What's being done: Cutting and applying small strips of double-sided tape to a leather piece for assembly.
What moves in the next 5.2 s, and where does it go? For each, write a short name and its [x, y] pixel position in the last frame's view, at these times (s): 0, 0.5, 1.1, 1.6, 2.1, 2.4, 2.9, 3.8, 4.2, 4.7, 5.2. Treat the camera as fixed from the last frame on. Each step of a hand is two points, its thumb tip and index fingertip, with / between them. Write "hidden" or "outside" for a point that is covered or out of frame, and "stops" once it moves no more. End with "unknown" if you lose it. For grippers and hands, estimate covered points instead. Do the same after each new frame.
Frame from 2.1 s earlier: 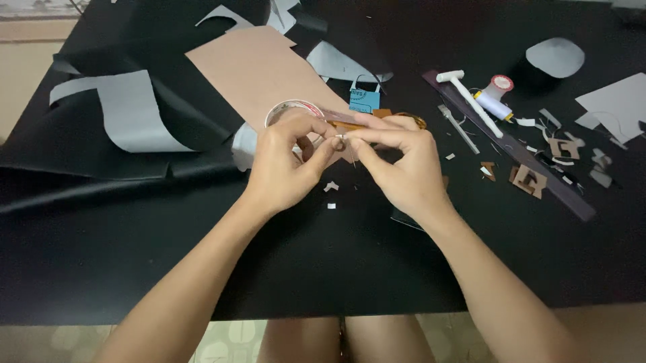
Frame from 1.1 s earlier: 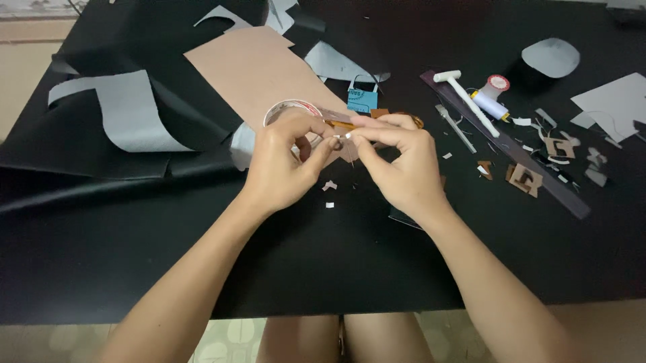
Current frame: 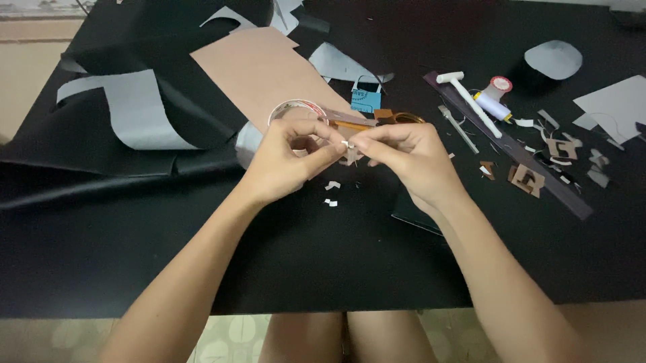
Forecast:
small grey leather piece with thread: [349, 151] [350, 149] [347, 153] [349, 153] [353, 144] [351, 142] [349, 144] [349, 144] [350, 141] [356, 137] [352, 142]
tiny white tape backing scrap: [345, 143] [347, 142] hidden hidden [351, 136] [350, 136] hidden hidden [331, 130] [337, 202] [317, 199]
left hand: [342, 153]/[344, 146] [340, 146]/[351, 140] [341, 155]/[345, 145] [342, 154]/[344, 151] [347, 134]/[339, 116] [346, 145]/[349, 137] [345, 142]/[353, 139] [345, 141]/[345, 136] [328, 130]/[328, 131] [342, 202]/[333, 194] [343, 199]/[347, 194]
right hand: [356, 146]/[351, 139] [356, 145]/[352, 136] [350, 153]/[346, 143] [355, 149]/[347, 144] [357, 140]/[351, 133] [353, 139]/[349, 130] [352, 141]/[347, 134] [352, 142]/[347, 136] [356, 139]/[349, 133] [363, 133]/[357, 131] [363, 135]/[357, 134]

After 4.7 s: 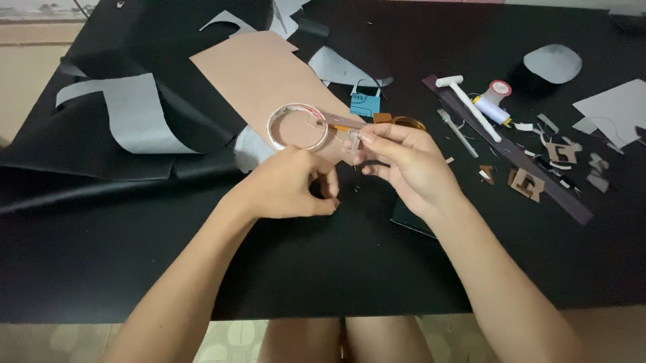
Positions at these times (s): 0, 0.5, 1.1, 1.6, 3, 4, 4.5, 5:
small grey leather piece with thread: [354, 141] [351, 146] [345, 153] [354, 160] [347, 144] [347, 144] [346, 142] [346, 138]
tiny white tape backing scrap: [335, 206] [316, 203] [289, 201] [289, 201] [289, 201] hidden hidden hidden
left hand: [340, 206]/[331, 198] [341, 203]/[345, 198] [335, 152]/[351, 136] [334, 160]/[348, 150] [343, 142]/[344, 136] [347, 136]/[346, 128] [340, 139]/[345, 135] [340, 134]/[343, 132]
right hand: [362, 137]/[356, 135] [361, 139]/[355, 138] [355, 147]/[348, 145] [357, 152]/[351, 150] [353, 152]/[345, 135] [351, 145]/[345, 135] stops

